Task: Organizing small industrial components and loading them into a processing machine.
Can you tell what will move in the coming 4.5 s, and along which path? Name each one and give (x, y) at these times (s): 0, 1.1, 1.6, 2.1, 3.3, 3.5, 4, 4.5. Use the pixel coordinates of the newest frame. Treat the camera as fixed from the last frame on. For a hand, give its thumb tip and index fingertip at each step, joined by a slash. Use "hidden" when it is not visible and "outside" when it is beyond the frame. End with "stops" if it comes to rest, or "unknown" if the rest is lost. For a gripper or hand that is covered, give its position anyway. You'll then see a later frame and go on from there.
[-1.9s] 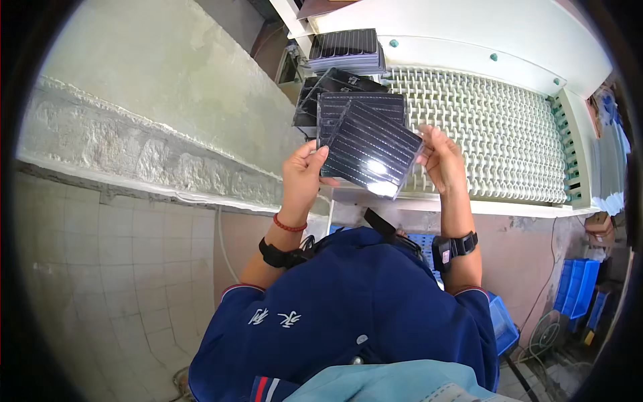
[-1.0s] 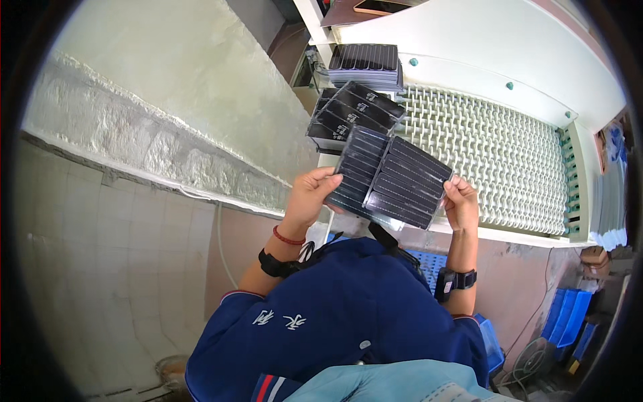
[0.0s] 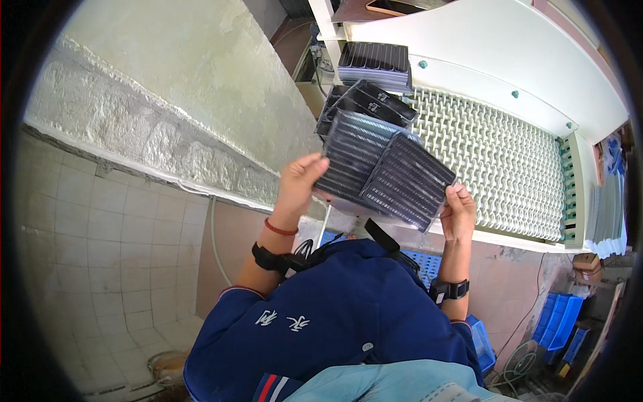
black striped solar panel: (408, 183) (409, 153) (393, 155) (396, 152) (360, 113) (368, 117) (362, 120) (360, 125)
few black striped solar panels: (357, 156) (369, 101) (369, 101) (369, 101) hidden hidden hidden hidden
stack of black solar panels: (366, 104) (366, 104) (366, 104) (366, 104) (366, 104) (361, 138) (358, 130) (357, 126)
left hand: (324, 163)/(333, 158) (372, 142)/(369, 147) (361, 137)/(365, 133) (366, 133)/(370, 128) (332, 101)/(307, 90) (346, 107)/(327, 94) (341, 119)/(334, 112) (346, 157)/(321, 103)
right hand: (451, 189)/(450, 188) (429, 190)/(424, 186) (404, 192)/(398, 193) (404, 189)/(399, 191) (416, 142)/(415, 139) (394, 123)/(401, 124) (386, 135)/(394, 130) (383, 160)/(413, 128)

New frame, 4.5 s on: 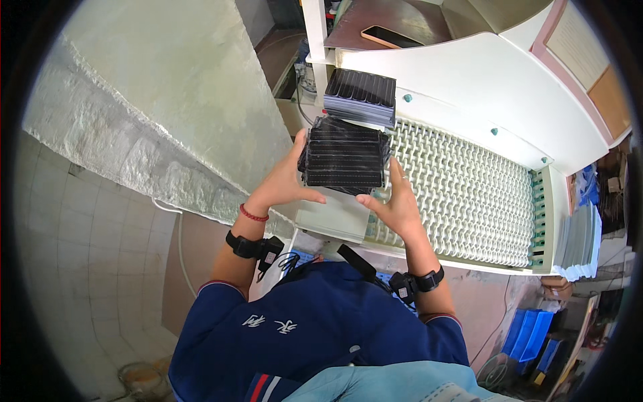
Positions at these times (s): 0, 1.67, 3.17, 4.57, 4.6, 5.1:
stack of black solar panels: (345, 166) (342, 152) stops
left hand: (327, 191)/(308, 132) (323, 221)/(314, 222) (353, 207)/(331, 197) (395, 346)/(387, 344) (398, 357)/(392, 356) outside
right hand: (363, 195)/(394, 165) (403, 268)/(405, 264) (351, 390)/(352, 387) (398, 401)/(398, 398) (401, 401)/(401, 398) (394, 397)/(393, 397)

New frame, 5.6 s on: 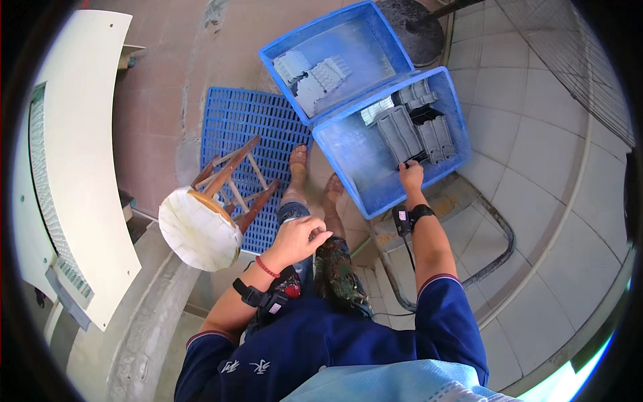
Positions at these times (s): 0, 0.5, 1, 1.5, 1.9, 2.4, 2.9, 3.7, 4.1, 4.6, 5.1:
bunch of gray-edged dark panels: (400, 136) (400, 136) (400, 136) (392, 128) (388, 123) (385, 122) (384, 124) (396, 145) (396, 139) (403, 140) (403, 140)
left hand: (330, 237)/(321, 237) (323, 223)/(315, 221) (330, 221)/(323, 221) (339, 227)/(333, 225) (339, 228)/(333, 227) (339, 230)/(334, 229) (339, 232)/(333, 231) (333, 227)/(327, 226) (334, 229)/(329, 228) (332, 231)/(327, 230) (330, 233)/(325, 232)
right hand: (401, 166)/(409, 164) (383, 135)/(388, 121) (385, 131)/(389, 118) (399, 122)/(406, 113) (392, 117)/(402, 109) (391, 117)/(402, 111) (392, 118)/(399, 115) (405, 146)/(411, 142) (403, 138)/(413, 132) (390, 120)/(402, 117) (402, 126)/(409, 127)

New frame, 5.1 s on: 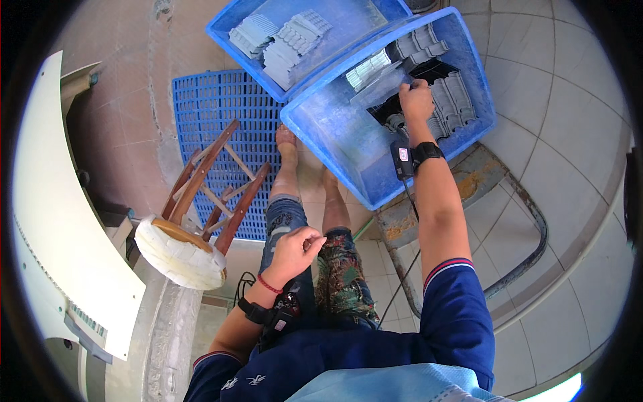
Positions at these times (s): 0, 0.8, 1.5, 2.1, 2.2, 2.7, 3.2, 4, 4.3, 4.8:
bunch of light blue patterned boards: (380, 88) (373, 92) (376, 100) (343, 138) (325, 154) (306, 164) (304, 174) (313, 182) stops
left hand: (325, 243)/(318, 242) (326, 242)/(320, 241) (325, 237)/(318, 236) (310, 187)/(307, 173) (299, 174)/(303, 158) (292, 178)/(294, 161) (291, 191)/(291, 170) (303, 197)/(304, 180) stops
right hand: (406, 87)/(415, 87) (386, 85)/(392, 63) (401, 110)/(394, 103) (372, 144)/(363, 138) (355, 158)/(346, 152) (327, 171)/(321, 156) (344, 79)/(384, 83) (362, 87)/(380, 89) (365, 71)/(383, 82) (364, 79)/(385, 88)

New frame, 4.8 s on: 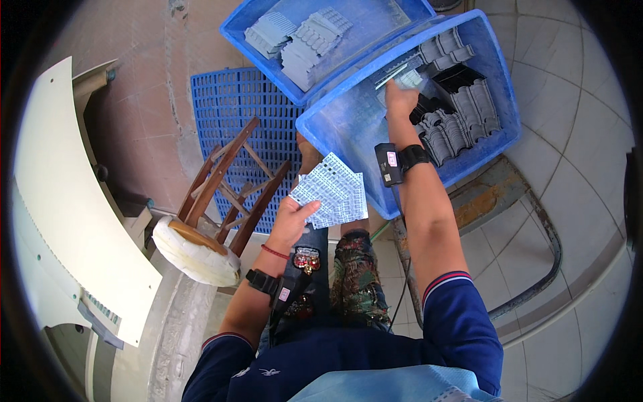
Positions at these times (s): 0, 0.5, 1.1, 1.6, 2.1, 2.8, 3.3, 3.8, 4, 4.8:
bunch of light blue patterned boards: (332, 191) (332, 189) (332, 190) (319, 187) (312, 184) (276, 258) (289, 273) (285, 286) (285, 316) (82, 257)
bunch of pale blue-white boards: (400, 77) (398, 88) (393, 79) (392, 91) (411, 118) (361, 309) (353, 351) (273, 368) (256, 397) (77, 331)
left hand: (320, 206)/(323, 190) (320, 204)/(322, 188) (321, 205)/(323, 189) (309, 204)/(310, 186) (299, 202)/(301, 181) (258, 269)/(263, 235) (270, 278)/(276, 248) (265, 304)/(261, 243) (262, 332)/(271, 290) (82, 277)/(78, 249)
right hand: (388, 81)/(411, 91) (393, 86)/(399, 90) (379, 73)/(403, 91) (397, 95)/(404, 91) (418, 144)/(422, 131) (381, 267)/(378, 222) (368, 300)/(369, 252) (340, 314)/(343, 255) (318, 352)/(320, 299) (74, 267)/(82, 227)

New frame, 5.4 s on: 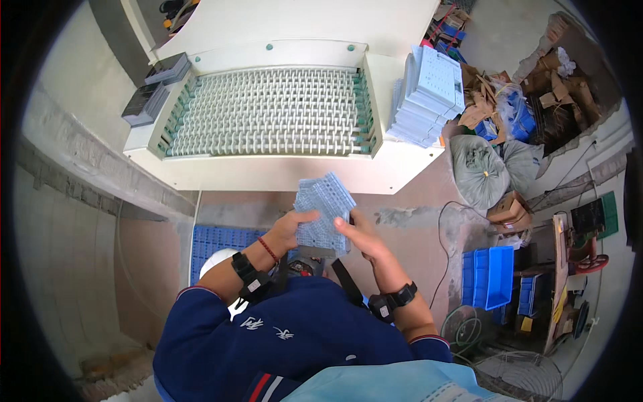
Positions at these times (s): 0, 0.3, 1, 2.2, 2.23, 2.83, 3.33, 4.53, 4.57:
bunch of light blue patterned boards: (323, 211) (308, 117) (387, 47) (384, 59) (386, 59) (381, 55) (387, 58) (396, 60) (396, 61)
bunch of pale blue-white boards: (323, 223) (310, 131) (388, 52) (385, 63) (387, 63) (382, 58) (388, 61) (398, 64) (398, 65)
left hand: (316, 215)/(331, 208) (303, 120)/(311, 113) (388, 52)/(374, 45) (390, 75)/(364, 50) (391, 75)/(366, 50) (395, 75)/(365, 47) (395, 82)/(369, 52) (394, 88)/(407, 70) (392, 91)/(406, 73)
right hand: (339, 223)/(342, 209) (446, 197)/(438, 189) (484, 127)/(480, 129) (405, 72)/(395, 70) (405, 73)/(397, 70) (415, 58)/(411, 55) (403, 58)/(395, 55) (469, 89)/(469, 88) (469, 88)/(469, 88)

